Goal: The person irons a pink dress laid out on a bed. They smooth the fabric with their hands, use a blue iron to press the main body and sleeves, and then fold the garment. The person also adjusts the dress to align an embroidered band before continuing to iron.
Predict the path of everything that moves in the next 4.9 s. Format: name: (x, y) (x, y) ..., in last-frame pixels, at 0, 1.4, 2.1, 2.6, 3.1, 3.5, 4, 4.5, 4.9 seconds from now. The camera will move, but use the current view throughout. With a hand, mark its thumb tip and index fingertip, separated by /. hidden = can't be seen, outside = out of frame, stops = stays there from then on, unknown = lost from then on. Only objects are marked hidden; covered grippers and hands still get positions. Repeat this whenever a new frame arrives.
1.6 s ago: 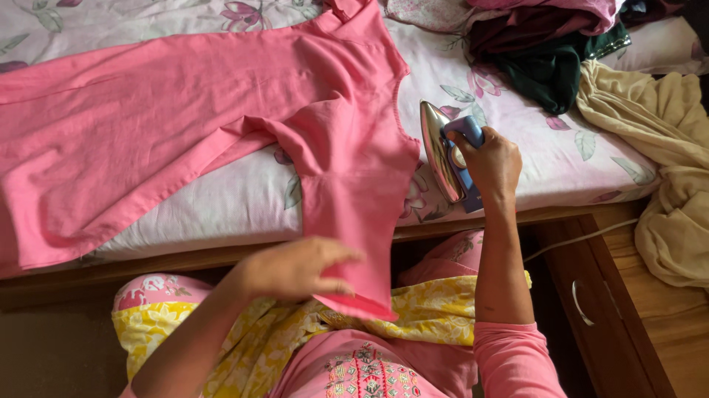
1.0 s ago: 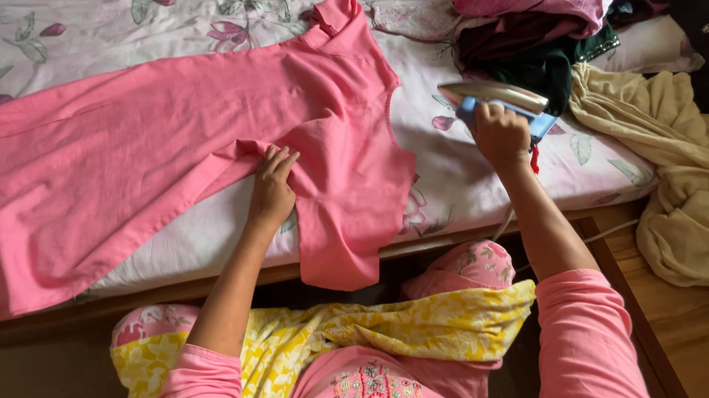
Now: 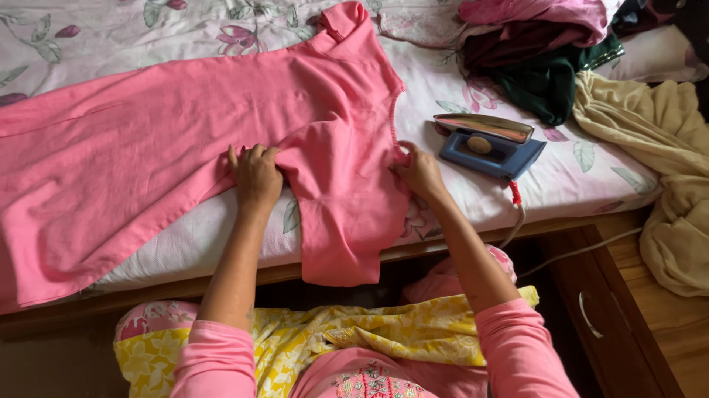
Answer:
pink embroidered dress: (188, 135) (181, 198) (178, 201) (178, 202) (175, 205) (180, 198) (188, 203) (194, 194) (194, 192)
left hand: (268, 160)/(276, 150) (281, 150)/(270, 127) (294, 164)/(293, 136) (317, 168)/(308, 138) (322, 171)/(307, 140) (354, 112)/(333, 114) (314, 97)/(307, 108) (321, 91)/(317, 72) (319, 87)/(313, 78)
right hand: (392, 168)/(399, 142) (398, 183)/(402, 164) (386, 184)/(387, 174) (350, 128)/(347, 118) (382, 97)/(385, 93) (383, 99)/(393, 108) (364, 100)/(372, 105) (377, 91)/(381, 90) (375, 99)/(375, 95)

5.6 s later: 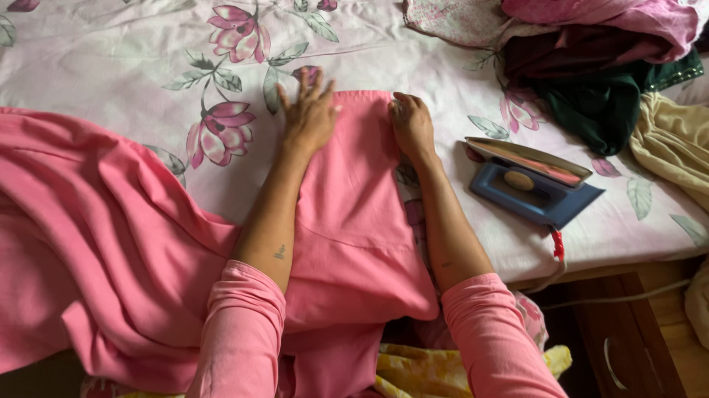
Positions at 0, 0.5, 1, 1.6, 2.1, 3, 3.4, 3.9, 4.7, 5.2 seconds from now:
pink embroidered dress: (166, 249) (160, 262) (155, 266) (158, 269) (144, 280) stops
blue iron: (532, 182) (532, 182) (532, 182) (532, 182) (529, 178) (361, 224) (361, 231) (385, 229) (357, 158) (355, 126)
left hand: (342, 107)/(335, 81) (337, 151)/(318, 127) (289, 221)/(276, 197) (395, 242)/(356, 190) (374, 267)/(309, 216) (355, 269)/(284, 231) (340, 264)/(276, 230) (339, 211)/(294, 183) (382, 220)/(326, 188) (382, 220)/(330, 189)
right hand: (393, 107)/(399, 96) (407, 214)/(421, 195) (399, 249)/(412, 221) (409, 234)/(418, 220) (487, 191)/(498, 186) (331, 202)/(346, 194) (327, 207)/(344, 203) (345, 210)/(377, 197) (331, 150)/(359, 137) (329, 104)/(360, 100)

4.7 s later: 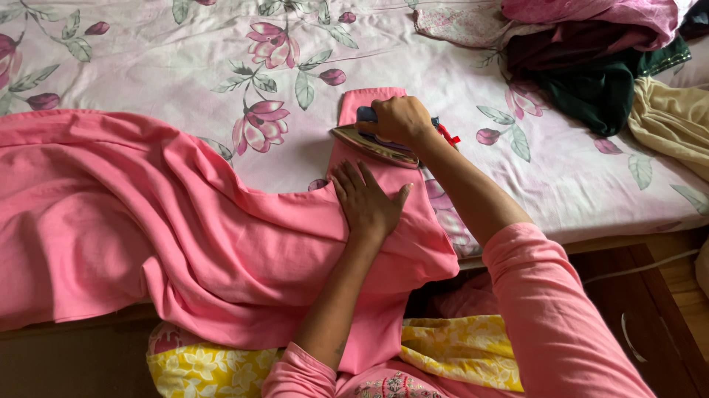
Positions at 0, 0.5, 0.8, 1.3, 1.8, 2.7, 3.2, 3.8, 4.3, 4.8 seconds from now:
blue iron: (382, 135) (379, 108) (383, 106) (406, 129) (435, 157) (407, 182) (395, 133) (395, 111) (425, 138) (459, 176)
left hand: (407, 186)/(356, 160) (407, 187)/(360, 162) (404, 186)/(361, 161) (394, 181)/(360, 161) (397, 185)/(357, 161) (384, 203)/(335, 165) (385, 205)/(358, 174) (381, 204)/(355, 176) (381, 203)/(355, 177) (379, 203)/(346, 167)
right hand: (359, 128)/(383, 117) (356, 90)/(382, 87) (363, 81)/(387, 85) (388, 98)/(412, 102) (410, 128)/(438, 127) (377, 167)/(404, 155) (373, 121)/(401, 114) (380, 90)/(404, 92) (408, 108)/(433, 106) (425, 150)/(455, 145)

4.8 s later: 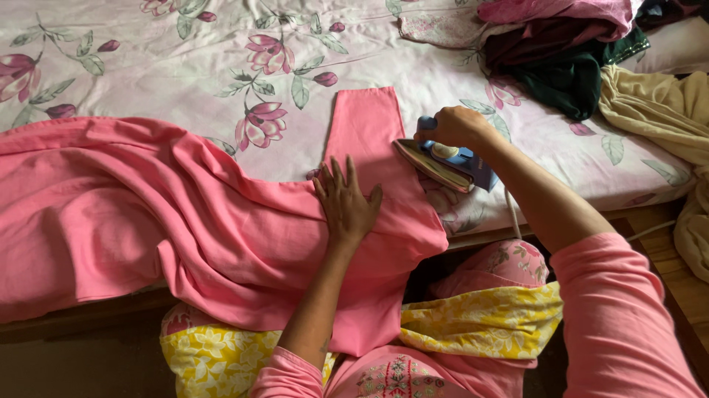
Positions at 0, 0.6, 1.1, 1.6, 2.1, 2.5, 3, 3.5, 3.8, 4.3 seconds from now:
blue iron: (448, 158) (373, 150) (365, 109) (380, 125) (424, 164) (390, 149) (373, 110) (393, 125) (421, 145) (481, 141)
right hand: (416, 139)/(443, 134) (351, 143)/(376, 134) (351, 98)/(374, 96) (363, 109)/(384, 106) (394, 155)/(414, 147) (367, 147)/(388, 135) (356, 97)/(378, 98) (377, 107)/(398, 104) (398, 126)/(422, 119) (448, 133)/(474, 124)

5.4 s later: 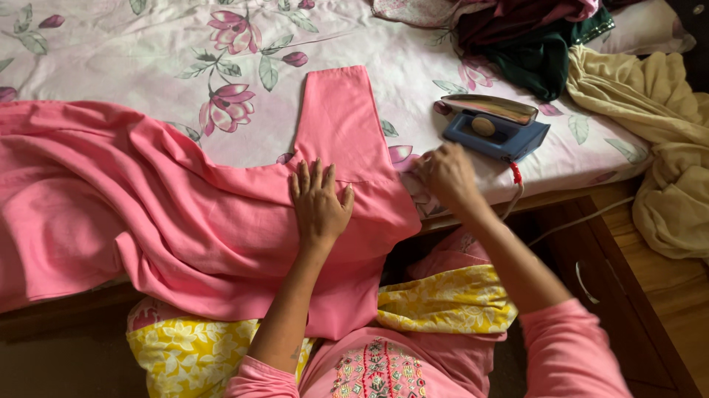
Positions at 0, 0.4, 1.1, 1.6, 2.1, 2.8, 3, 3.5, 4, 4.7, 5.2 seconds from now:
pink embroidered dress: (183, 208) (184, 208) (183, 216) (184, 223) (197, 230) (216, 227) (215, 226) (220, 227) (215, 222) (242, 43) (220, 97)
left hand: (349, 187)/(330, 164) (345, 202)/(329, 172) (269, 164)/(263, 165) (288, 197)/(282, 175) (176, 201)/(172, 186) (135, 232)/(114, 192) (136, 229)/(118, 198) (129, 226)/(130, 194) (133, 225)/(144, 211) (96, 104)/(108, 100) (79, 101)/(99, 89)
right hand: (413, 165)/(427, 165) (380, 173)/(395, 173) (364, 166)/(377, 128) (318, 194)/(311, 177) (412, 116)/(412, 110) (377, 180)/(368, 155) (367, 197)/(348, 158) (363, 147)/(383, 125) (342, 191)/(363, 182) (335, 59)/(339, 48) (348, 83)/(355, 55)

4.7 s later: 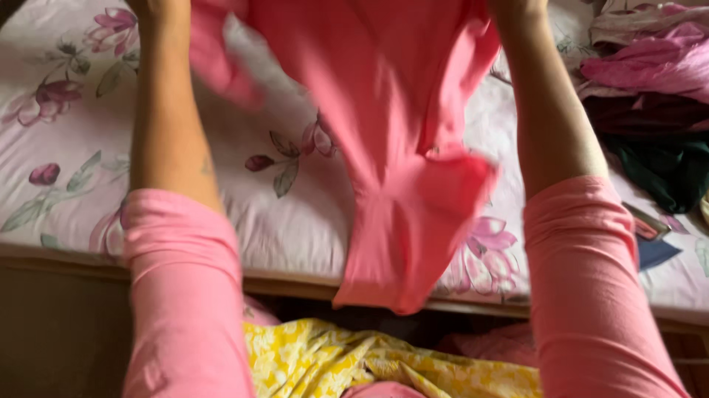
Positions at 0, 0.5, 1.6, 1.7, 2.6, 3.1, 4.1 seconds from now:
pink embroidered dress: (360, 72) (324, 117) (312, 126) (296, 78) (354, 114) (359, 110) (357, 105)
left hand: (219, 103)/(228, 101) (206, 98)/(225, 90) (214, 150)/(220, 135) (222, 143)/(220, 131) (287, 217)/(292, 212) (177, 169)/(172, 163) (158, 176)/(159, 172)
right hand: (446, 104)/(453, 94) (452, 130)/(466, 104) (429, 98)/(443, 89) (458, 67)/(472, 57) (560, 115)/(568, 132) (331, 177)/(320, 167) (215, 187)/(213, 182)

